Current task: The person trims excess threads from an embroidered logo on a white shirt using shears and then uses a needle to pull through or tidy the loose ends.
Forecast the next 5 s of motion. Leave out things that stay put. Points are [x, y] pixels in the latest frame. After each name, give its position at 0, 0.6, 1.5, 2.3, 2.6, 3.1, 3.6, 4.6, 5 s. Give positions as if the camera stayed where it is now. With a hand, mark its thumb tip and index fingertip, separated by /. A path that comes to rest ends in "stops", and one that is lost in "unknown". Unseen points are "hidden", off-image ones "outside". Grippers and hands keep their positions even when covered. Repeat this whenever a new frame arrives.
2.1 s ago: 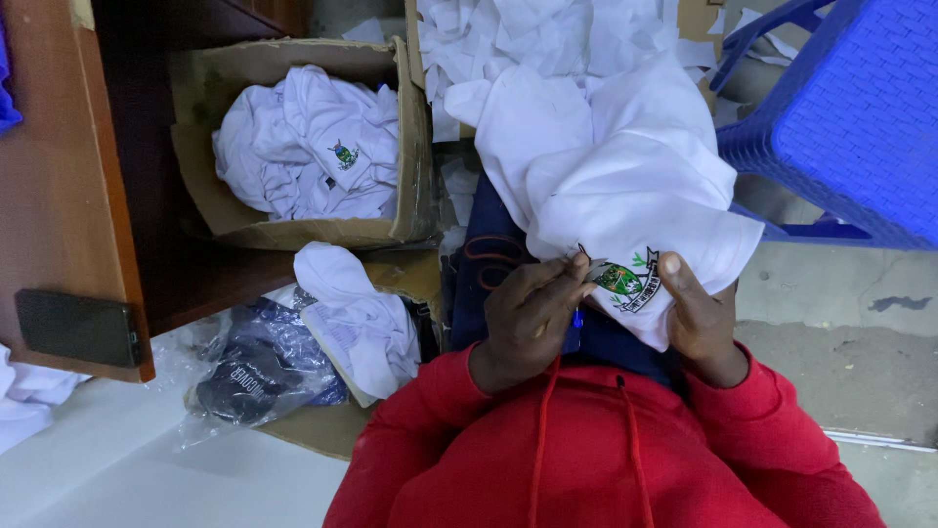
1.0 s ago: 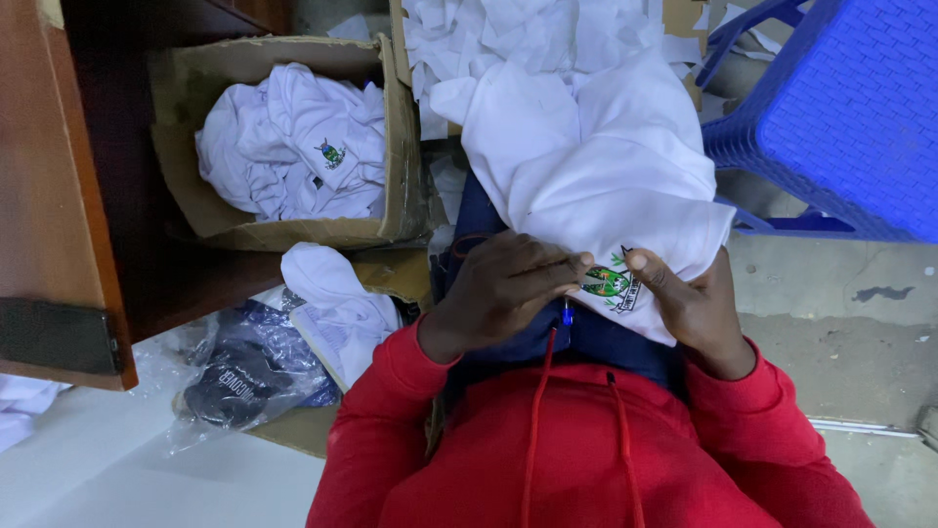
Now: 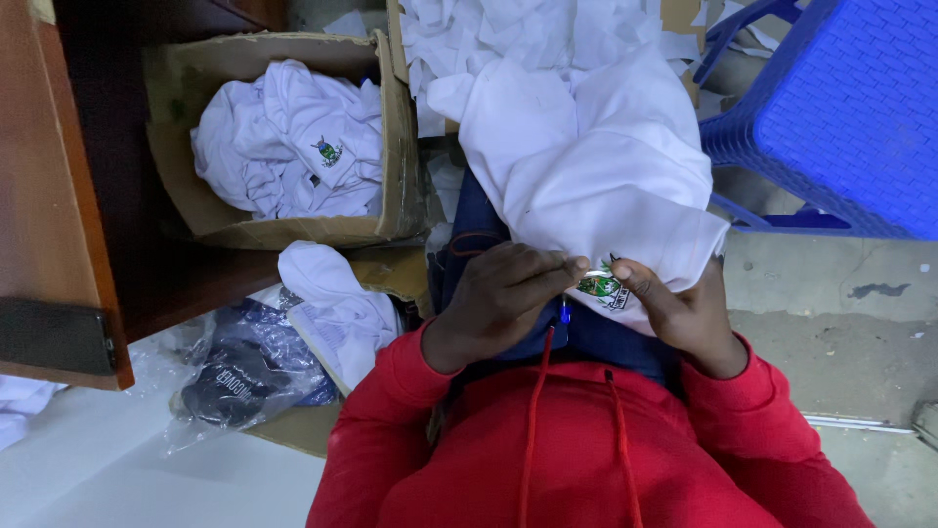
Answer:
white shirt with embroidered crest: [589, 183] [603, 186] [608, 191] [607, 194] [605, 195] [608, 195] [608, 192] [606, 182] [606, 176]
small metal thread shears: [586, 274] [596, 282] [611, 302] [607, 297] [600, 287] [593, 284] [595, 280] [557, 394] [573, 345]
left hand: [573, 283]/[589, 268] [596, 293]/[602, 262] [603, 313]/[627, 298] [590, 310]/[612, 295] [589, 300]/[610, 282] [588, 301]/[607, 284] [594, 302]/[601, 270] [586, 411]/[641, 415] [562, 267]/[552, 205]
right hand: [620, 269]/[625, 256] [637, 235]/[637, 206] [653, 226]/[639, 214] [652, 238]/[639, 225] [638, 249]/[623, 244] [636, 259]/[620, 250] [657, 245]/[651, 218] [667, 228]/[648, 183] [681, 206]/[656, 178]

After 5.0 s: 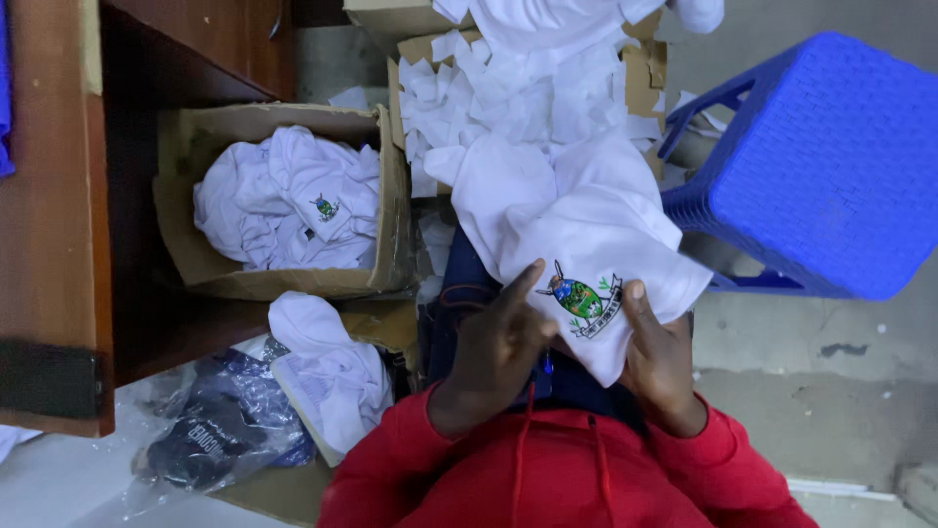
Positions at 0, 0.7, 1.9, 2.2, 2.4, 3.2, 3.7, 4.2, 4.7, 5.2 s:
small metal thread shears: [550, 394] [572, 327] [571, 335] [570, 335] [570, 337] [570, 333] [576, 337] stops
left hand: [541, 323]/[532, 268] [565, 344]/[571, 313] [572, 348]/[577, 325] [572, 347]/[577, 325] [568, 343]/[579, 322] [562, 343]/[578, 325] [574, 353]/[575, 337] [570, 356]/[567, 342] [563, 356]/[575, 339] [567, 358]/[581, 338]
right hand: [640, 272]/[619, 248] [602, 302]/[597, 289] [610, 304]/[607, 290] [613, 310]/[612, 299] [610, 313]/[610, 309] [611, 312]/[605, 300] [625, 285]/[608, 268] [627, 284]/[605, 273] [616, 296]/[593, 292] [616, 306]/[600, 296]

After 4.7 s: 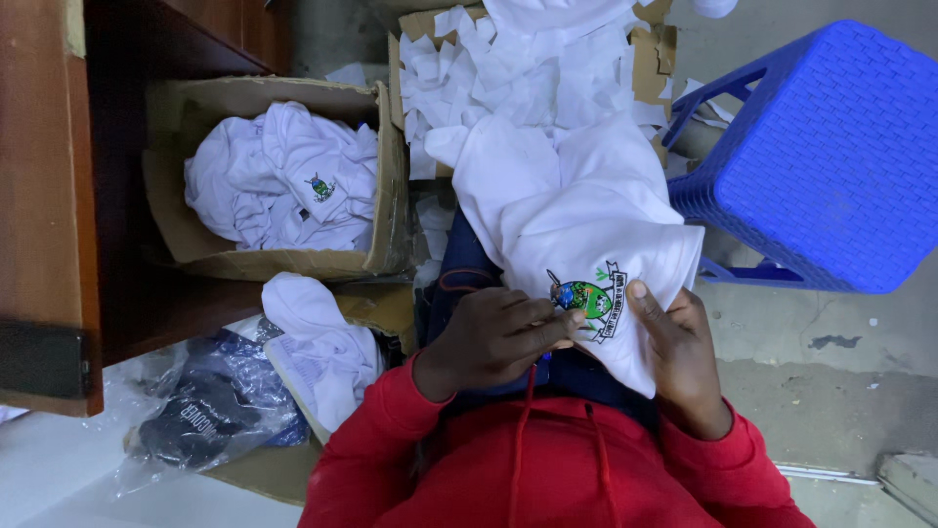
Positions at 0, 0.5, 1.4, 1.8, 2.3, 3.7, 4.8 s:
left hand: [567, 340]/[580, 322] [570, 342]/[586, 321] [578, 326]/[586, 293] [575, 325]/[582, 297] [576, 333]/[582, 309] [564, 326]/[576, 306] [581, 327]/[592, 297]
right hand: [623, 279]/[599, 274] [623, 289]/[606, 279] [622, 287]/[615, 275] [615, 291]/[608, 277] [624, 300]/[617, 291] [601, 305]/[597, 290] [620, 298]/[613, 295]

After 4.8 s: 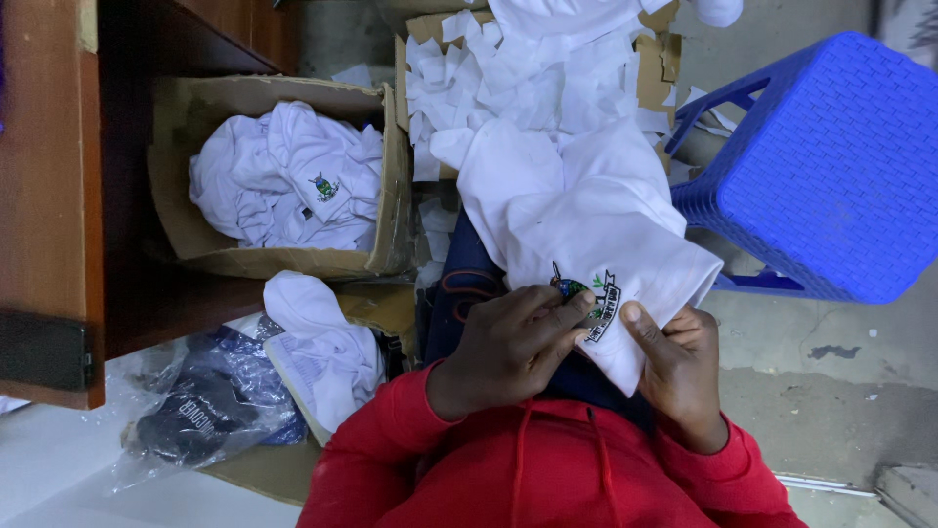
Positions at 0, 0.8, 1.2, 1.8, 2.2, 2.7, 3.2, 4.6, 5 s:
right hand: [624, 302]/[617, 299] [611, 304]/[605, 295] [619, 315]/[614, 306] [618, 314]/[613, 304] [612, 310]/[605, 314] [610, 313]/[604, 309] [612, 309]/[610, 298] [661, 284]/[667, 246] [664, 282]/[659, 256]

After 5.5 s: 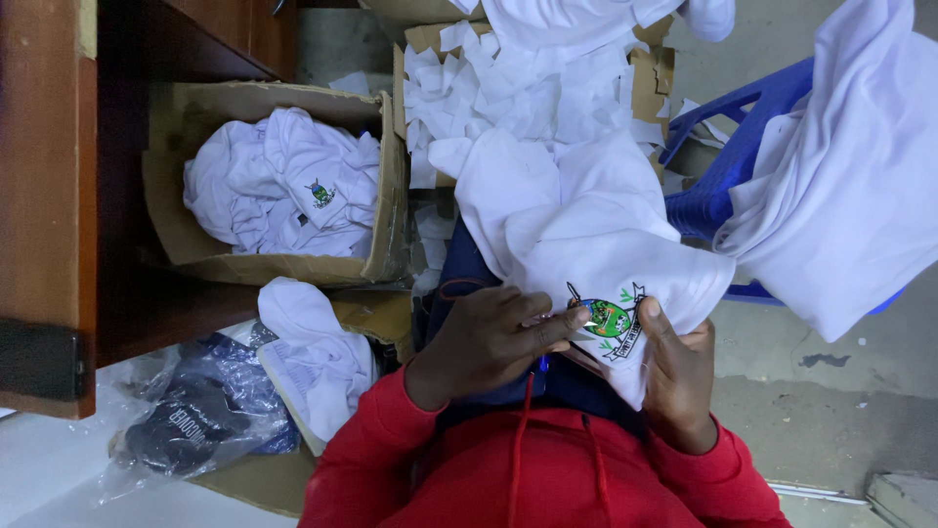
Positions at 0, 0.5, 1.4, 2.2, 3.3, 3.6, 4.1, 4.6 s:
small metal thread shears: [580, 324] [581, 328] [582, 334] [583, 339] [577, 353] [580, 351] [579, 353] [582, 344]
left hand: [566, 340]/[582, 316] [569, 342]/[587, 321] [565, 346]/[583, 329] [573, 358]/[591, 325] [551, 350]/[581, 345] [557, 363]/[582, 349] [560, 366]/[578, 346] [577, 361]/[592, 335]
right hand: [647, 299]/[643, 278] [641, 303]/[639, 284] [639, 307]/[632, 294] [641, 311]/[626, 308] [625, 313]/[620, 304] [621, 325]/[620, 317] [623, 331]/[620, 323] [616, 323]/[615, 327]

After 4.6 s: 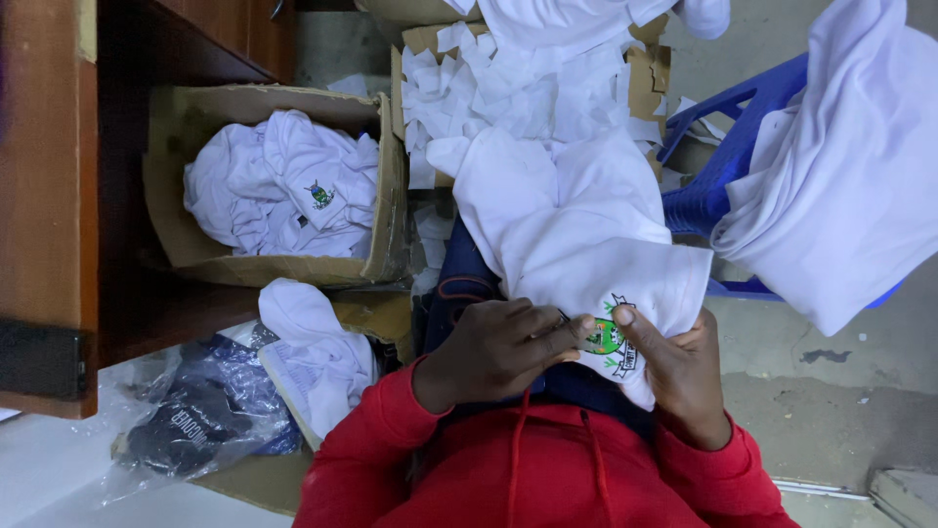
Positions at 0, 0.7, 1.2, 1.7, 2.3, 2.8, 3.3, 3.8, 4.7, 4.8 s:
small metal thread shears: [585, 334] [587, 338] [499, 452] [596, 386] [587, 300] [583, 313] [567, 303] [579, 297] stops
left hand: [579, 352]/[594, 325] [575, 354]/[593, 331] [523, 472]/[565, 493] [604, 368]/[636, 348] [588, 320]/[587, 289] [591, 323]/[599, 296] [565, 314]/[568, 277] [568, 314]/[579, 286] [565, 310]/[571, 278] [568, 309]/[575, 278]
right hand: [619, 315]/[618, 318] [615, 316]/[615, 310] [632, 293]/[616, 252] [670, 285]/[665, 234] [660, 290]/[639, 260] [660, 282]/[646, 252] [669, 287]/[632, 246] [675, 292]/[640, 242] [697, 296]/[652, 241] [697, 297]/[653, 242]

